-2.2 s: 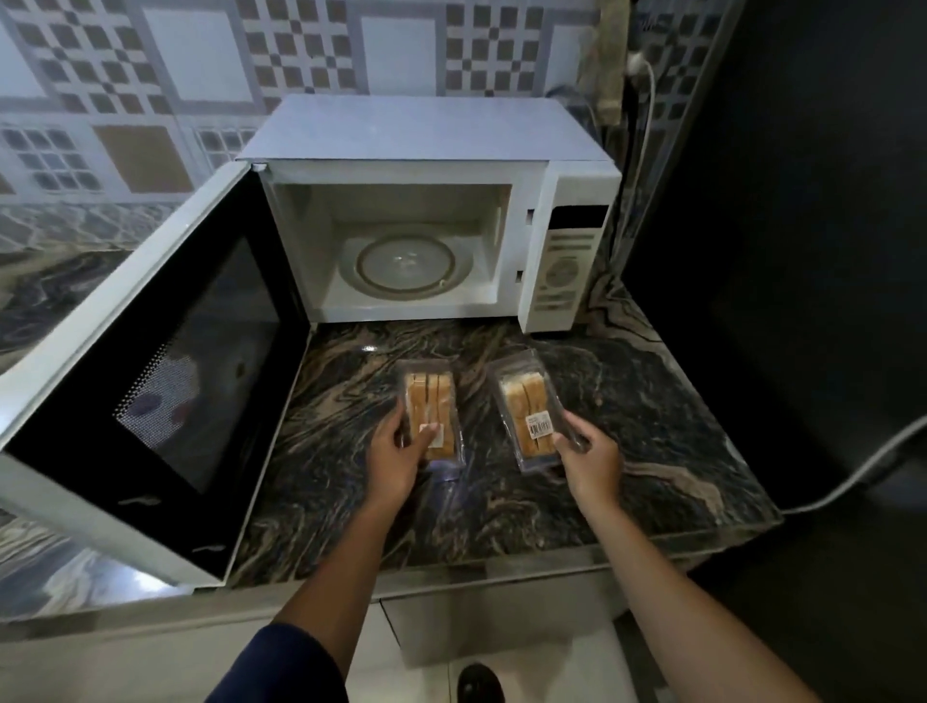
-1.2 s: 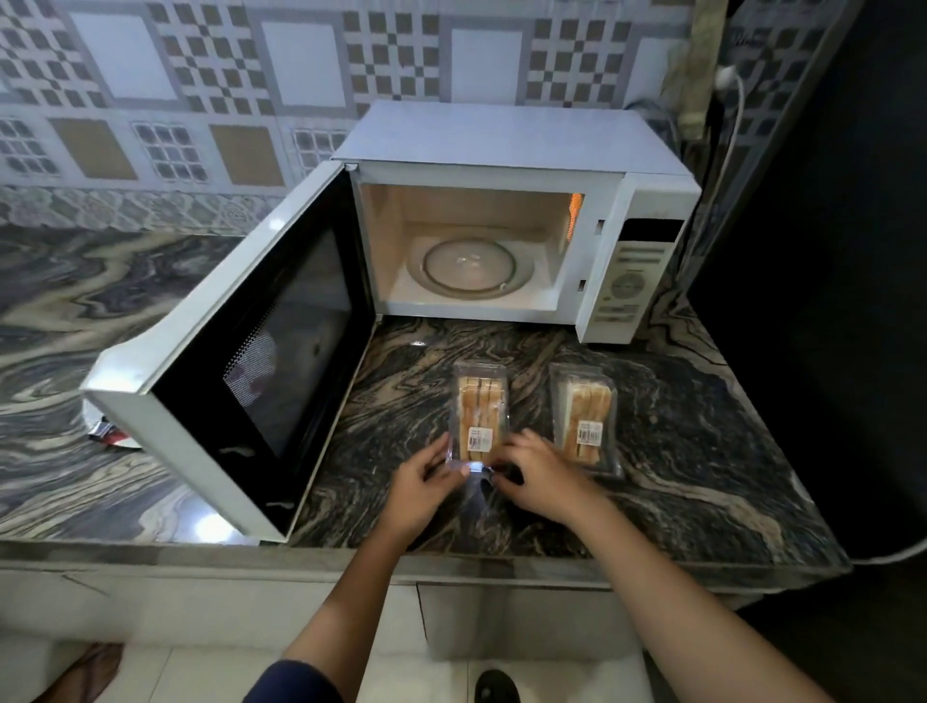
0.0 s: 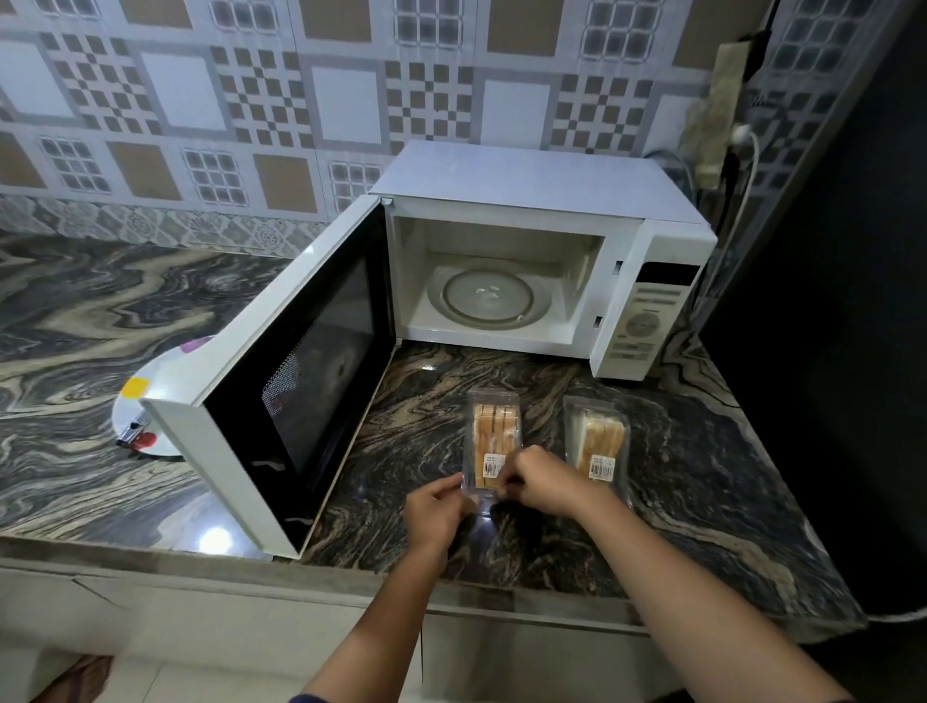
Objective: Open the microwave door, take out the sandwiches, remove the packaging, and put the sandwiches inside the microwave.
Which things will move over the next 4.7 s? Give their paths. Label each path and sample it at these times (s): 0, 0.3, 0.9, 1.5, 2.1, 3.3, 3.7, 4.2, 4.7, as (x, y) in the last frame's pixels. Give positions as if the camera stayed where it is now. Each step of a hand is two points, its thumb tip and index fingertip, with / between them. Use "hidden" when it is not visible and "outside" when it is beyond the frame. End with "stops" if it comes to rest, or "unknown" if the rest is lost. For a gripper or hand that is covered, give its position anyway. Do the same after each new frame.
triangular sandwich: (495, 442) (495, 442) (495, 442) (492, 448) (496, 449) (563, 368) (529, 298) (517, 277) (515, 286)
left hand: (473, 502)/(465, 482) (473, 509)/(461, 484) (474, 503)/(458, 479) (463, 490)/(462, 486) (467, 496)/(471, 488) (431, 442)/(433, 440) (451, 381)/(437, 362) (448, 380)/(437, 356) (450, 388)/(436, 370)
right hand: (503, 490)/(495, 493) (507, 491)/(496, 493) (513, 410)/(509, 415) (492, 404)/(522, 391) (471, 434)/(491, 433) (550, 353)/(590, 347) (514, 283)/(538, 290) (497, 274)/(526, 266) (522, 300)/(537, 294)

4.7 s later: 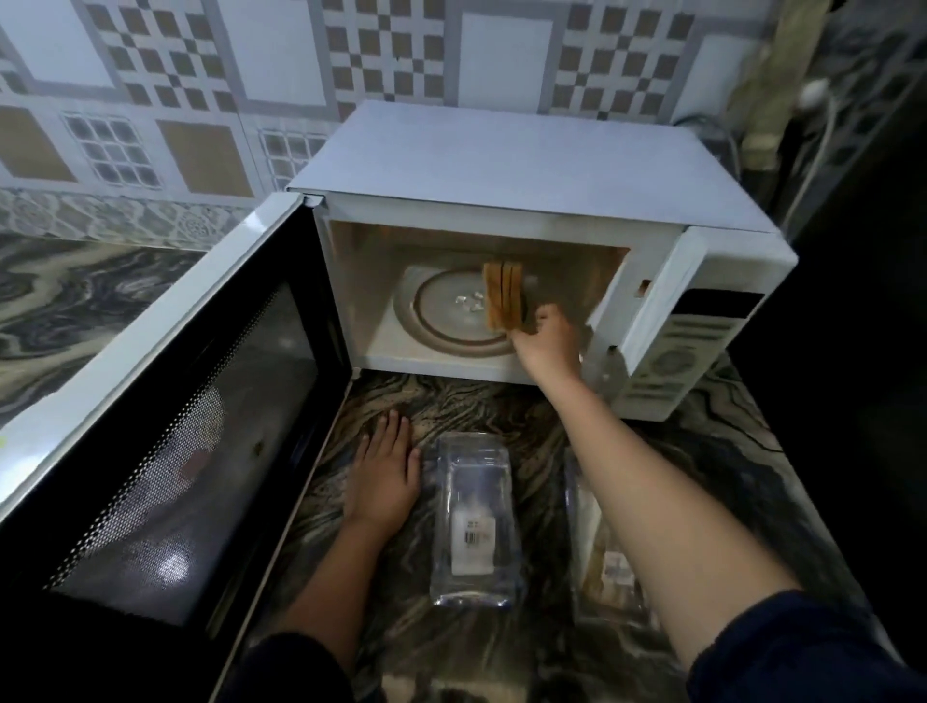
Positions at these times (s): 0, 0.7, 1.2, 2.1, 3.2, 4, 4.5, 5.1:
clear plastic sandwich container: (608, 551) (610, 540) (606, 532) (610, 533) (606, 521) (609, 494) stops
triangular sandwich: (608, 558) (608, 558) (619, 554) (628, 574) (604, 551) (662, 570) (785, 607) (620, 460)
left hand: (418, 444)/(403, 411) (418, 650)/(420, 621) (586, 631)/(567, 594) (603, 632)/(580, 598) (595, 625)/(582, 592) (604, 603)/(580, 572) (609, 592)/(577, 564) (448, 666)/(433, 619)
right hand: (512, 324)/(531, 313) (620, 613)/(613, 592) (612, 621)/(606, 619) (624, 593)/(618, 592) (570, 506)/(597, 487) (625, 536)/(642, 502) (758, 553)/(780, 541) (598, 420)/(623, 398)

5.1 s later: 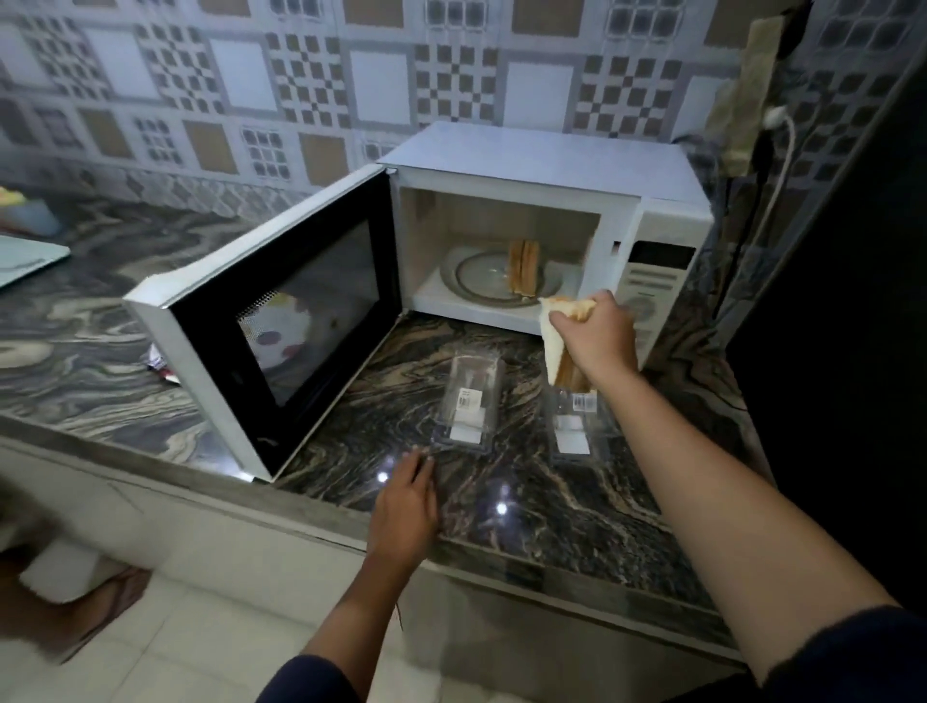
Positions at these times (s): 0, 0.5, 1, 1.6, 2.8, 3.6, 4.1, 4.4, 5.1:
triangular sandwich: (566, 342) (496, 275) (492, 266) (487, 271) (491, 257) stops
left hand: (436, 482)/(432, 465) (421, 372)/(413, 351) (440, 346)/(434, 331) (443, 348)/(434, 329) (443, 348)/(435, 332) (422, 368)/(438, 384) (438, 446)/(440, 450) (438, 452)/(441, 454) (556, 434)/(540, 456)
right hand: (553, 312)/(577, 307) (480, 245)/(504, 247) (474, 236)/(494, 239) (474, 286)/(501, 262) (491, 265)/(501, 260) (487, 393)/(508, 381) (486, 453)/(488, 452) (483, 458)/(489, 453) (635, 472)/(610, 486)

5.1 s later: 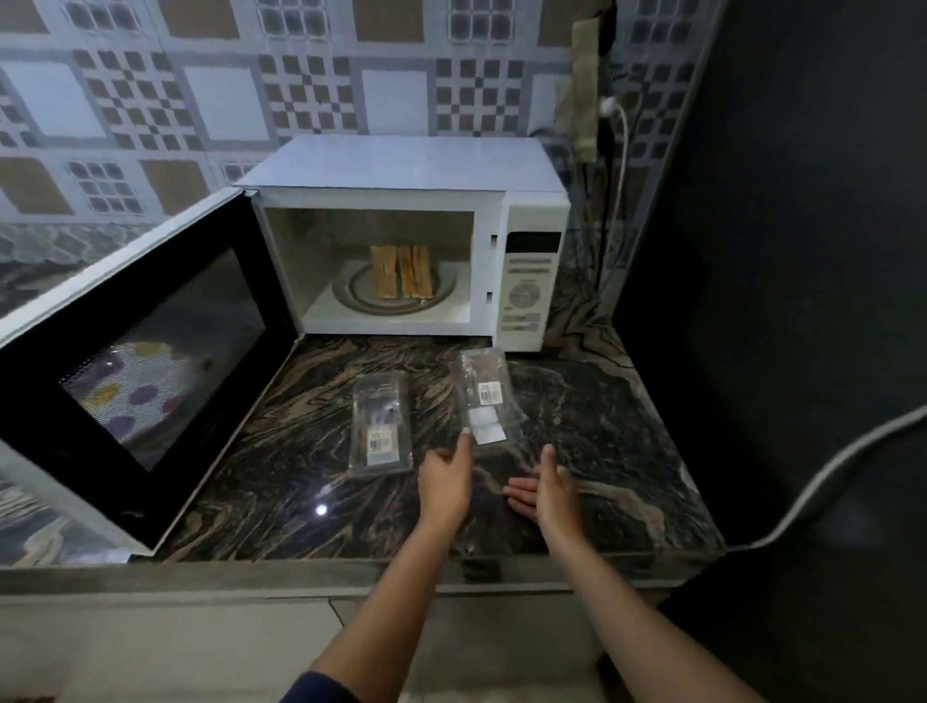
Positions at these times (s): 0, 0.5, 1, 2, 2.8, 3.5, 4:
clear plastic sandwich container: (381, 422) (381, 422) (381, 422) (380, 420) (382, 402) (381, 133) (385, 142)
clear plastic sandwich container: (487, 399) (484, 403) (490, 414) (488, 414) (488, 396) (497, 131) (466, 143)
left hand: (465, 428)/(457, 453) (481, 429)/(478, 444) (484, 464)/(484, 465) (405, 425)/(354, 421) (397, 417)/(361, 388) (396, 141)/(370, 131) (392, 140)/(370, 145)
right hand: (543, 446)/(525, 464) (512, 421)/(518, 437) (524, 461)/(524, 461) (469, 440)/(510, 397) (481, 430)/(511, 386) (483, 154)/(516, 115) (459, 152)/(476, 149)

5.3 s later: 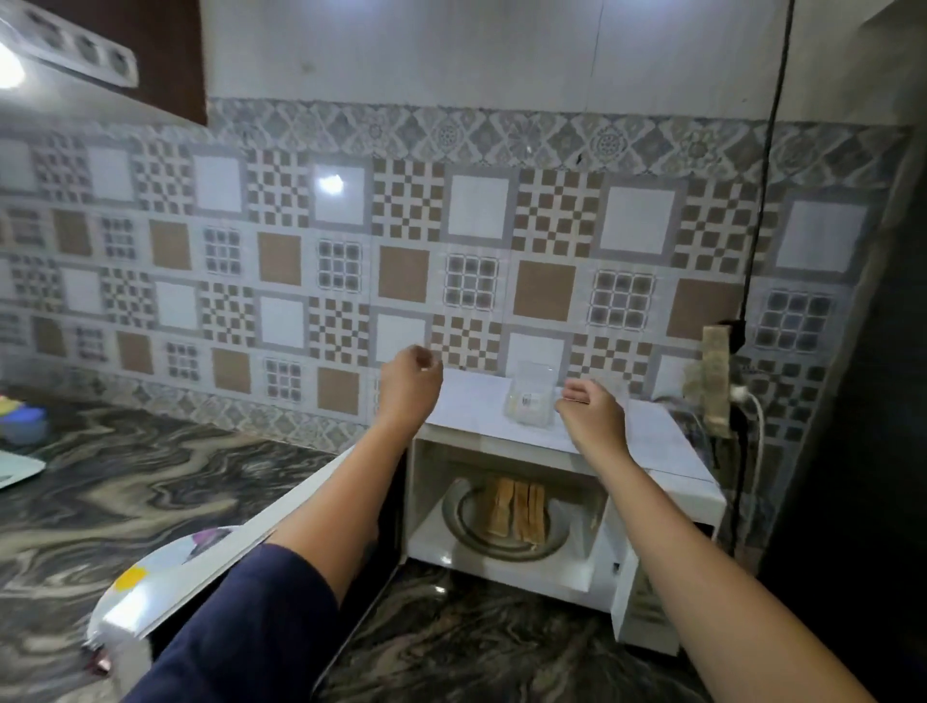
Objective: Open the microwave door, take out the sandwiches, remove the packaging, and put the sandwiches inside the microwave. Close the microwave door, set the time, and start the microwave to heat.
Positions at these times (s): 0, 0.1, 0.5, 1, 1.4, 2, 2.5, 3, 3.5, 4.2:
white microwave door with dark window: (340, 580) (340, 580) (304, 598) (349, 605) (453, 581) (487, 530) (489, 521) (495, 517) stops
left hand: (435, 355)/(430, 350) (392, 365)/(385, 358) (82, 558)/(109, 571) (233, 691)/(265, 671) (522, 679)/(515, 645) (624, 560)/(611, 543) (626, 546)/(623, 580) (627, 532)/(624, 561) (624, 535)/(620, 564) (622, 540)/(616, 567)
right hand: (561, 398)/(564, 381) (510, 411)/(514, 394) (221, 531)/(226, 506) (233, 676)/(258, 649) (536, 638)/(544, 600) (636, 524)/(638, 498) (646, 506)/(663, 457) (642, 495)/(660, 459) (666, 497)/(687, 457) (648, 585)/(678, 541)

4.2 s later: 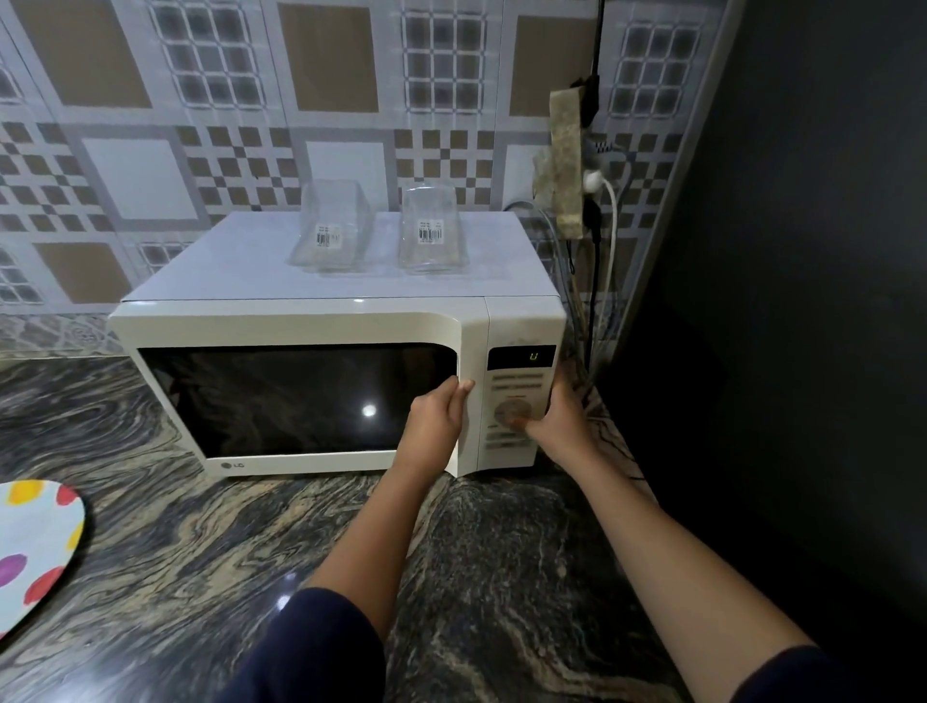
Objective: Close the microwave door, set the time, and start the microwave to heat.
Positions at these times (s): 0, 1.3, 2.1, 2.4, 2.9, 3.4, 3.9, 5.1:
left hand: (466, 383)/(462, 412) (468, 381)/(462, 412) (469, 380)/(458, 415) (439, 476)/(433, 460) (438, 522)/(425, 484) stops
right hand: (499, 418)/(529, 365) (502, 429)/(524, 383) (510, 412)/(528, 390) (529, 461)/(544, 438) (513, 519)/(535, 482) (514, 520)/(535, 482) (514, 520)/(534, 482) (506, 461)/(540, 436)

